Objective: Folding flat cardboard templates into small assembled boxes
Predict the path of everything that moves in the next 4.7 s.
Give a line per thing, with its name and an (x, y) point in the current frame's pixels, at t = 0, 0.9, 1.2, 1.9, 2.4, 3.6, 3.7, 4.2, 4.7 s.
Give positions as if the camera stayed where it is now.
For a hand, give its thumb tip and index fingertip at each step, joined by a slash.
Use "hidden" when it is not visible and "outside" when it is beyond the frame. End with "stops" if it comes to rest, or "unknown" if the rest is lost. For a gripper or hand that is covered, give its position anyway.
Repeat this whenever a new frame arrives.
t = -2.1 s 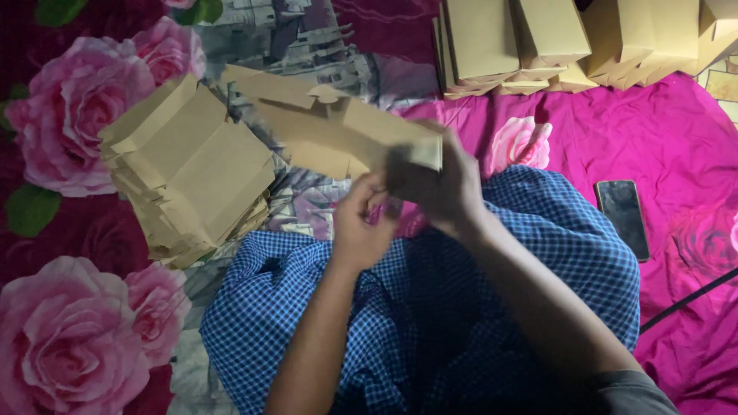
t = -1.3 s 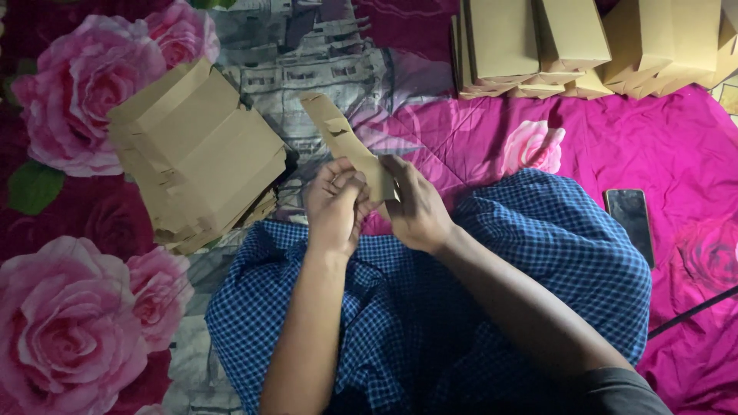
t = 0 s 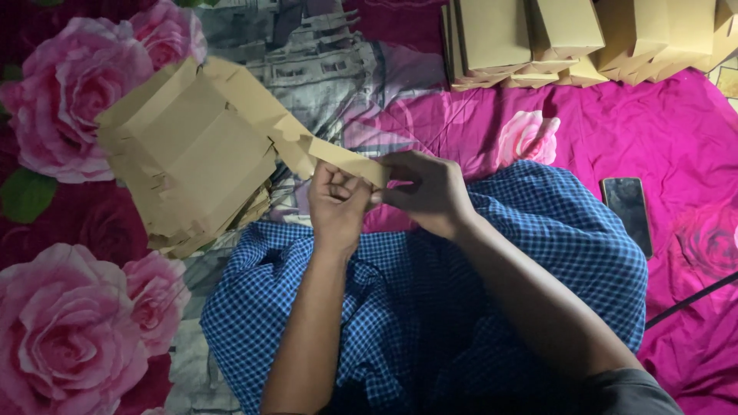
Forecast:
brown cardboard box template: (302, 141) (331, 124) (325, 124) (325, 124) (346, 133) (403, 73) (402, 71) (334, 172) (354, 164)
left hand: (367, 179)/(352, 174) (375, 179)/(360, 168) (383, 181)/(364, 160) (382, 183)/(367, 162) (377, 179)/(369, 162) (413, 200)/(415, 202) (415, 199)/(418, 190) (340, 168)/(329, 159) (361, 175)/(359, 167)
right hand: (378, 194)/(379, 159) (391, 176)/(392, 172) (399, 168)/(398, 164) (404, 173)/(405, 168) (397, 177)/(398, 174) (421, 152)/(432, 125) (431, 148)/(429, 116) (366, 216)/(359, 162) (382, 187)/(378, 168)

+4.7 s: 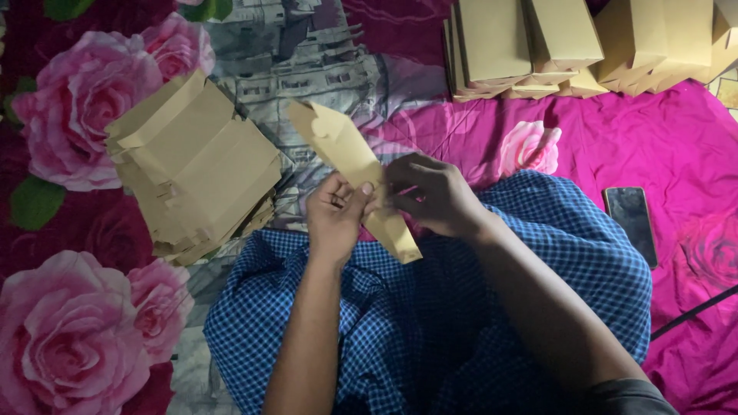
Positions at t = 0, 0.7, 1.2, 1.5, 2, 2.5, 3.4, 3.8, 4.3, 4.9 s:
brown cardboard box template: (360, 175) (365, 153) (371, 174) (374, 178) (373, 187) (375, 188) (388, 195) (383, 199) (361, 151) (327, 182)
left hand: (366, 186)/(364, 178) (376, 186)/(376, 190) (391, 196)/(395, 200) (396, 205)/(396, 213) (380, 195)/(388, 178) (375, 185)/(378, 182) (378, 187)/(372, 169) (372, 189)/(367, 177) (424, 224)/(437, 223) (336, 179)/(324, 159)
right hand: (387, 198)/(383, 179) (395, 178)/(411, 173) (389, 178)/(403, 128) (402, 178)/(395, 138) (397, 178)/(382, 167) (396, 187)/(396, 158) (408, 187)/(409, 150) (394, 196)/(389, 180) (408, 160)/(417, 123) (394, 200)/(374, 167)

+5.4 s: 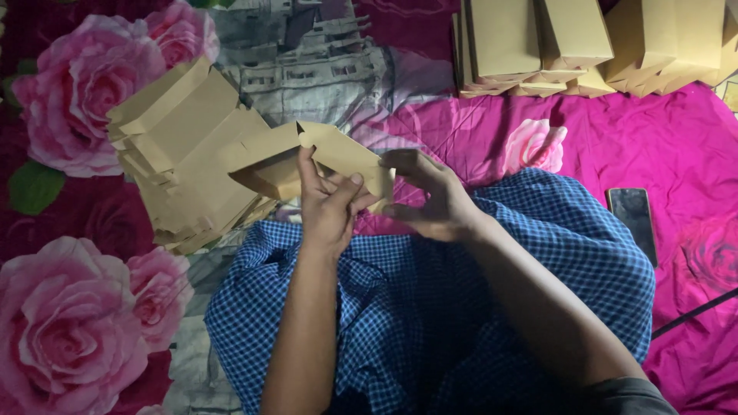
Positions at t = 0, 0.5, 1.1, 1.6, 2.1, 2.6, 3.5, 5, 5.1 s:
brown cardboard box template: (317, 161) (325, 150) (348, 150) (356, 168) (401, 150) (371, 176) (381, 178) (429, 145) (426, 138)
left hand: (356, 179)/(313, 144) (365, 183)/(314, 139) (372, 181)/(333, 146) (387, 195)/(404, 197) (379, 214)/(384, 189) (376, 178)/(384, 173) (385, 178)/(382, 167) (390, 203)/(396, 201) (381, 192)/(385, 186)
right hand: (381, 215)/(380, 159) (388, 188)/(397, 180) (393, 190)/(400, 180) (414, 168)/(402, 138) (424, 177)/(418, 179) (400, 177)/(393, 166) (408, 169)/(413, 149) (526, 100)/(480, 96) (530, 95)/(467, 90)

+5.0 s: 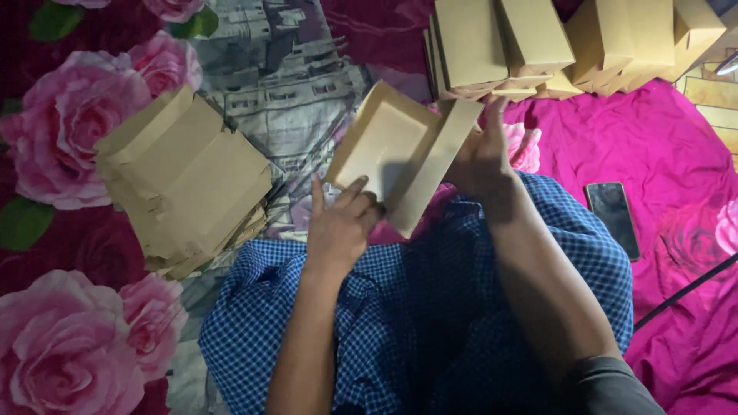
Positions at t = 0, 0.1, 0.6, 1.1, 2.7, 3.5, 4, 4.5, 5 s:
brown cardboard box template: (404, 156) (399, 150) (366, 156) (369, 178) (466, 22) (472, 53) stops
brown cardboard box template: (187, 173) (187, 173) (187, 173) (187, 173) (187, 173) (245, 152) (358, 161) (362, 174) (361, 176)
left hand: (373, 213)/(380, 211) (364, 203)/(368, 197) (332, 191)/(322, 162) (336, 183)/(335, 193) (282, 162)/(263, 145) (296, 199)/(302, 182) (357, 224)/(365, 230) (368, 224)/(362, 218) (344, 232)/(349, 229)
right hand: (494, 107)/(451, 106) (496, 102)/(438, 101) (409, 148)/(415, 142) (413, 159)/(421, 164) (518, 52)/(523, 65) (420, 162)/(416, 143) (400, 213)/(403, 211) (389, 227)/(396, 200) (413, 219)/(412, 203)

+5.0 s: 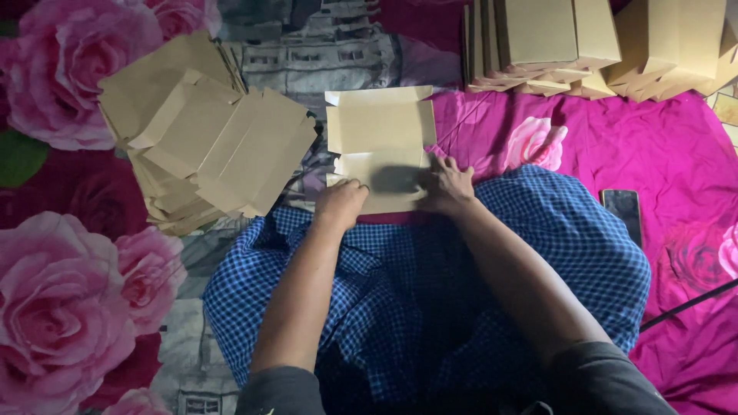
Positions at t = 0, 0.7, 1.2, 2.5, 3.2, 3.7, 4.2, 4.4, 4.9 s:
brown cardboard box template: (381, 148) (393, 157) (393, 155) (393, 164) (402, 161) (399, 155) (389, 157) stops
left hand: (356, 203)/(361, 200) (361, 176)/(358, 179) (383, 180)/(375, 161) (381, 193)/(391, 182) (386, 156)/(401, 153) (395, 186)/(399, 171) (381, 194)/(384, 190) (367, 192)/(370, 194) (372, 180)/(376, 185)
right hand: (430, 197)/(430, 181) (417, 168)/(424, 169) (400, 191)/(402, 165) (448, 191)/(442, 140) (438, 140)/(447, 110) (442, 177)/(454, 165) (405, 201)/(409, 184) (410, 195)/(417, 186) (406, 186)/(418, 173)

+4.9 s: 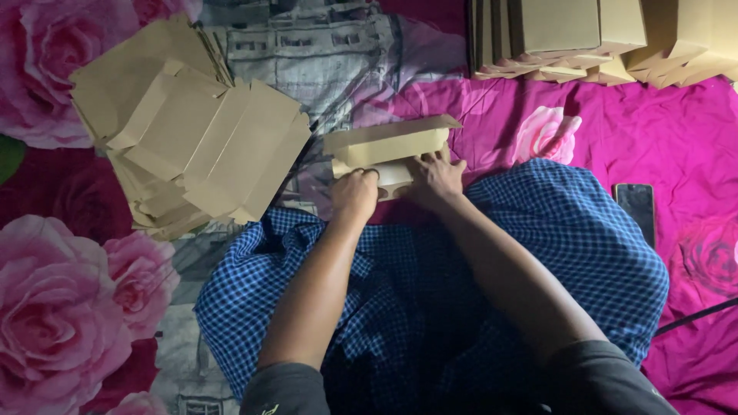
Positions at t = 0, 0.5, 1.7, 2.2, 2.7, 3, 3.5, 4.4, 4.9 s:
brown cardboard box template: (390, 157) (389, 158) (404, 169) (395, 190) (385, 182) (393, 186) (424, 119) (411, 137) (410, 129)
left hand: (370, 181)/(375, 185) (362, 199)/(367, 194) (356, 165)/(369, 148) (375, 200)/(372, 184) (366, 197)/(373, 186) (350, 208)/(363, 190) (376, 157)/(388, 159) (364, 190)/(362, 182) (357, 187)/(362, 188)
right hand: (406, 186)/(419, 171) (430, 195)/(429, 171) (435, 152)/(433, 147) (438, 184)/(429, 172) (421, 200)/(415, 172) (453, 184)/(443, 157) (509, 101)/(509, 94) (445, 178)/(449, 170) (396, 197)/(393, 191)

